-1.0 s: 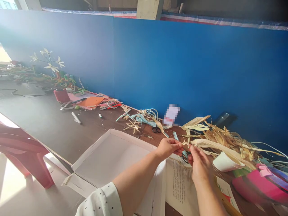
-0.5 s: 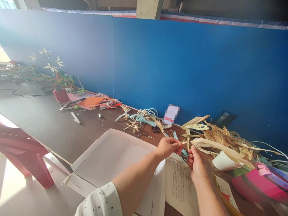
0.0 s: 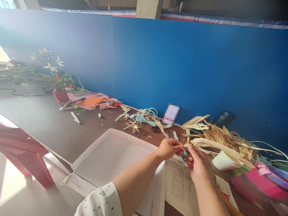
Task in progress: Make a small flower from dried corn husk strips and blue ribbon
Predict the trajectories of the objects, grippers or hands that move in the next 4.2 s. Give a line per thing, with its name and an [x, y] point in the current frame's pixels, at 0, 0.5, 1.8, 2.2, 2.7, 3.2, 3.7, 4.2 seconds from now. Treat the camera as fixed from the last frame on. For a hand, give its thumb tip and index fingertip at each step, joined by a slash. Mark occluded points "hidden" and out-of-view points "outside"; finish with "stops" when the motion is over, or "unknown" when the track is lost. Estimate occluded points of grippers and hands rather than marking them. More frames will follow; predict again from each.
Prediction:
left hand: [188, 146]/[183, 148] [188, 149]/[185, 150] [185, 145]/[182, 147] [184, 142]/[181, 145] stops
right hand: [189, 146]/[188, 146] [190, 145]/[190, 143] [191, 146]/[192, 146] [186, 146]/[186, 147] [185, 148]/[187, 149] [186, 149]/[185, 149] [182, 148]/[183, 148] [186, 147]/[183, 147]

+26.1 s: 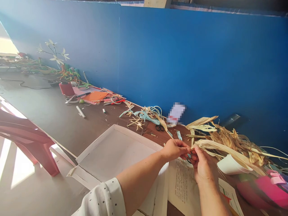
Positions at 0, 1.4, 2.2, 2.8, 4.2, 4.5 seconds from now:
small corn husk flower: [192, 148] [186, 139] [184, 136] stops
left hand: [193, 149]/[190, 151] [185, 142]/[184, 144] [185, 139]/[183, 141] stops

